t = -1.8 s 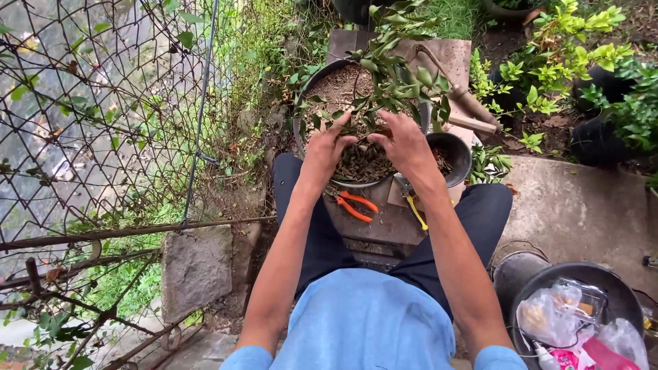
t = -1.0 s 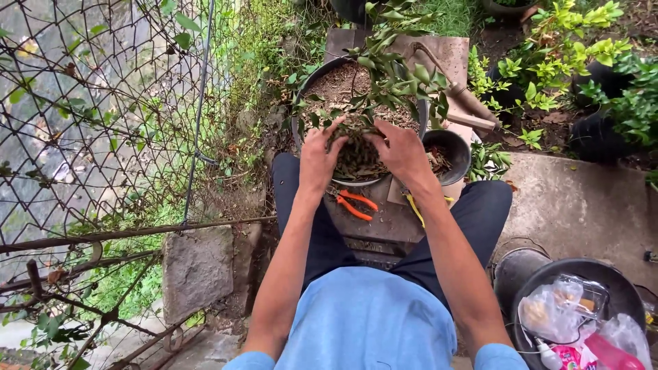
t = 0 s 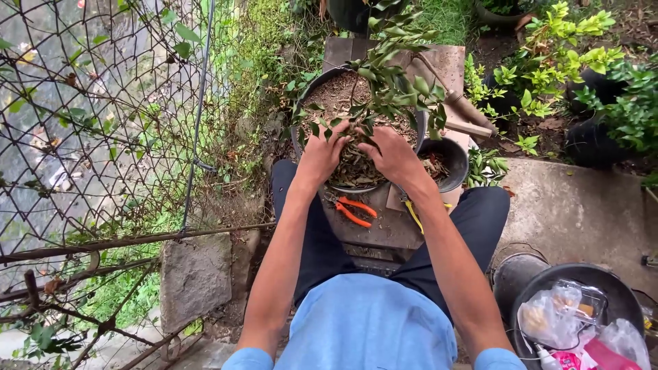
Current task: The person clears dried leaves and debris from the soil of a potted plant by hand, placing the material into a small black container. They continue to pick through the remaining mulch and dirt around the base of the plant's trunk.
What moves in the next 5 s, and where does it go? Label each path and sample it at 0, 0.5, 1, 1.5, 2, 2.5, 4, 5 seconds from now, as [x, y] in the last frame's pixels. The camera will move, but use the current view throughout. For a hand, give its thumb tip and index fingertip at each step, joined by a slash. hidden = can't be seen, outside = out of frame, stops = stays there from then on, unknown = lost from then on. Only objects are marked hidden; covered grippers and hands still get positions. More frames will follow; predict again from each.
left hand: [345, 138]/[348, 121] [348, 154]/[348, 142] [351, 115]/[347, 108] [335, 129]/[318, 127] [332, 129]/[328, 119] [330, 127]/[324, 117] [337, 161]/[342, 136] [349, 151]/[347, 130]
right hand: [363, 146]/[371, 139] [366, 149]/[366, 137] [374, 147]/[374, 142] [381, 147]/[378, 141] [433, 161]/[439, 146] [286, 254]/[289, 241] [359, 161]/[354, 136] [369, 148]/[367, 127]

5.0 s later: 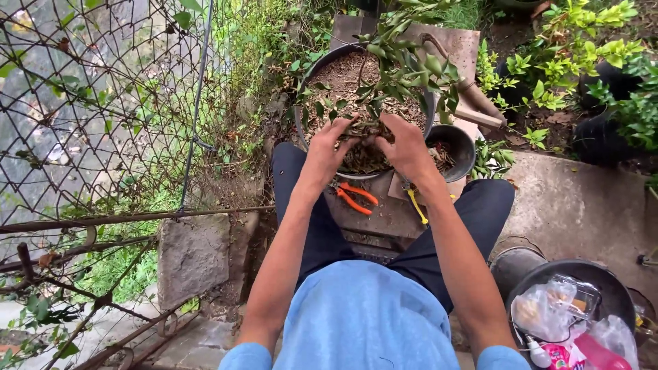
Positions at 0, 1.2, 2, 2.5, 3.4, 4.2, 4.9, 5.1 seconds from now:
left hand: [357, 138]/[356, 117] [350, 162]/[344, 128] [350, 127]/[352, 119] [350, 116]/[350, 102] [340, 114]/[337, 106] [355, 122]/[355, 115] [342, 113]/[351, 106] [340, 132]/[348, 121]
right hand: [378, 136]/[377, 114] [379, 161]/[381, 122] [369, 136]/[380, 118] [374, 126]/[381, 115] [382, 117]/[381, 112] [390, 130]/[378, 118] [394, 136]/[377, 119] [391, 138]/[379, 123]

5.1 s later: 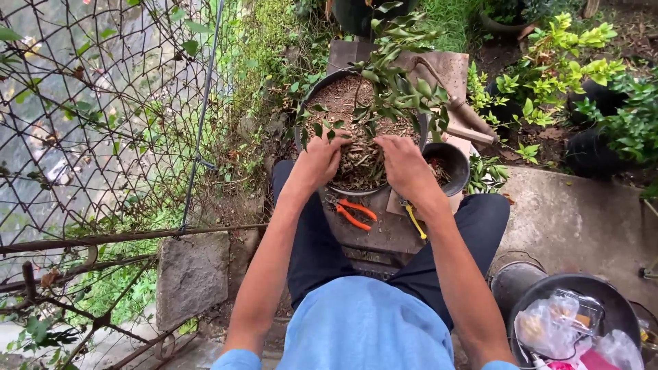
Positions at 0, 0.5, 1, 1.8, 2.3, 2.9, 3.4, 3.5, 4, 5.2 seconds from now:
left hand: [337, 151]/[344, 141] [337, 168]/[341, 145] [350, 172]/[345, 142] [348, 162]/[339, 135] [350, 159]/[354, 136] [349, 155]/[353, 141] [351, 148]/[351, 143] [349, 153]/[349, 149] [342, 166]/[347, 142] [354, 175]/[345, 145]
right hand: [385, 157]/[374, 143] [372, 169]/[363, 151] [376, 168]/[374, 142] [372, 152]/[380, 129] [373, 153]/[366, 137] [362, 166]/[362, 149] [368, 149]/[372, 144] [373, 152]/[374, 147] [367, 175]/[362, 147] [366, 165]/[366, 146]

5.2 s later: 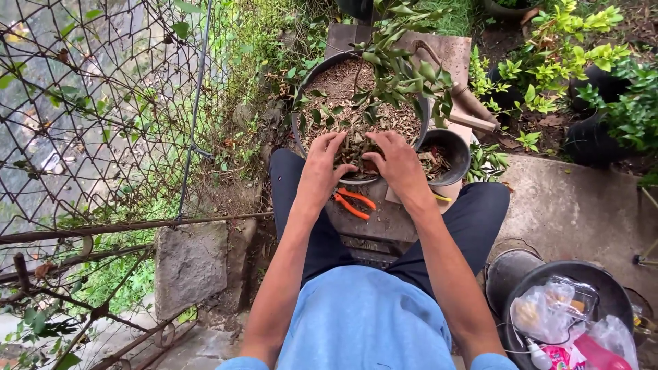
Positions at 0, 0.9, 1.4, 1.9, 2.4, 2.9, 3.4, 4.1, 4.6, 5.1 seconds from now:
bunch of dried leaves: [358, 152] [357, 149] [369, 151] [366, 151] [373, 150] [375, 147] [363, 150] [347, 153] [358, 157] [358, 153]
left hand: [354, 163]/[345, 132] [354, 137]/[349, 130] [356, 137]/[350, 128] [354, 137]/[353, 131] [352, 136]/[352, 132] [352, 136]/[352, 132] [354, 136]/[346, 131] [342, 138]/[329, 123] [334, 172]/[339, 147] [338, 171]/[339, 143]
right hand: [366, 153]/[367, 133] [364, 149]/[364, 134] [387, 139]/[385, 134] [382, 142]/[378, 132] [411, 139]/[412, 127] [447, 153]/[453, 137] [381, 134]/[376, 126] [350, 146]/[357, 126] [376, 165]/[373, 147] [373, 161]/[378, 130]

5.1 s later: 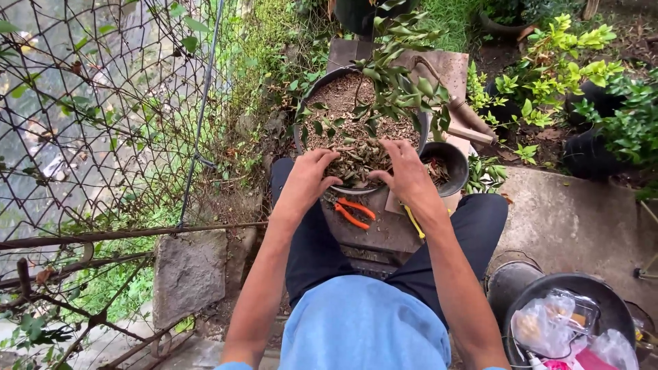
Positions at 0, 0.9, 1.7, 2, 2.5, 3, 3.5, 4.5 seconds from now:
left hand: [338, 181]/[339, 153] [360, 159]/[360, 135] [345, 155]/[344, 135] [340, 147]/[343, 136] [344, 140]/[341, 140] [348, 145]/[341, 129] [355, 152]/[357, 146] [344, 116]/[352, 114]
right hand: [373, 171]/[378, 141] [382, 156]/[387, 129] [365, 162]/[362, 135] [373, 147]/[376, 131] [364, 151]/[363, 142] [373, 143]/[372, 134] [384, 145]/[374, 136] [384, 150]/[374, 138]

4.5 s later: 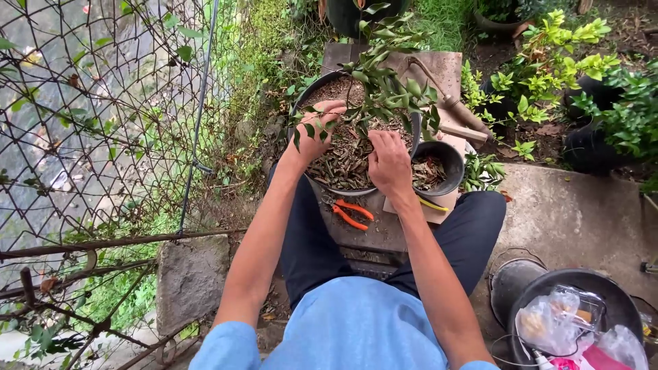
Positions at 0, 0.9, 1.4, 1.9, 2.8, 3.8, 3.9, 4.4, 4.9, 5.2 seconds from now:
bunch of dried leaves: [347, 161] [341, 161] [346, 166] [348, 164] [355, 157] [356, 149] [356, 144] [350, 152] [356, 160] [350, 161]
left hand: [336, 118]/[343, 116] [302, 139]/[303, 138] [313, 175]/[325, 147] [344, 177]/[329, 143] [352, 180]/[344, 141] [352, 166]/[354, 128] [346, 158]/[345, 125] [343, 161]/[334, 138] [344, 144]/[346, 131] [339, 144]/[342, 136]
right hand: [378, 151]/[367, 140] [377, 152]/[365, 138] [377, 152]/[366, 138] [360, 157]/[367, 136] [364, 165]/[368, 135] [365, 158]/[366, 131] [368, 153]/[366, 127] [362, 152]/[363, 134] [376, 144]/[366, 132] [357, 149]/[363, 142]

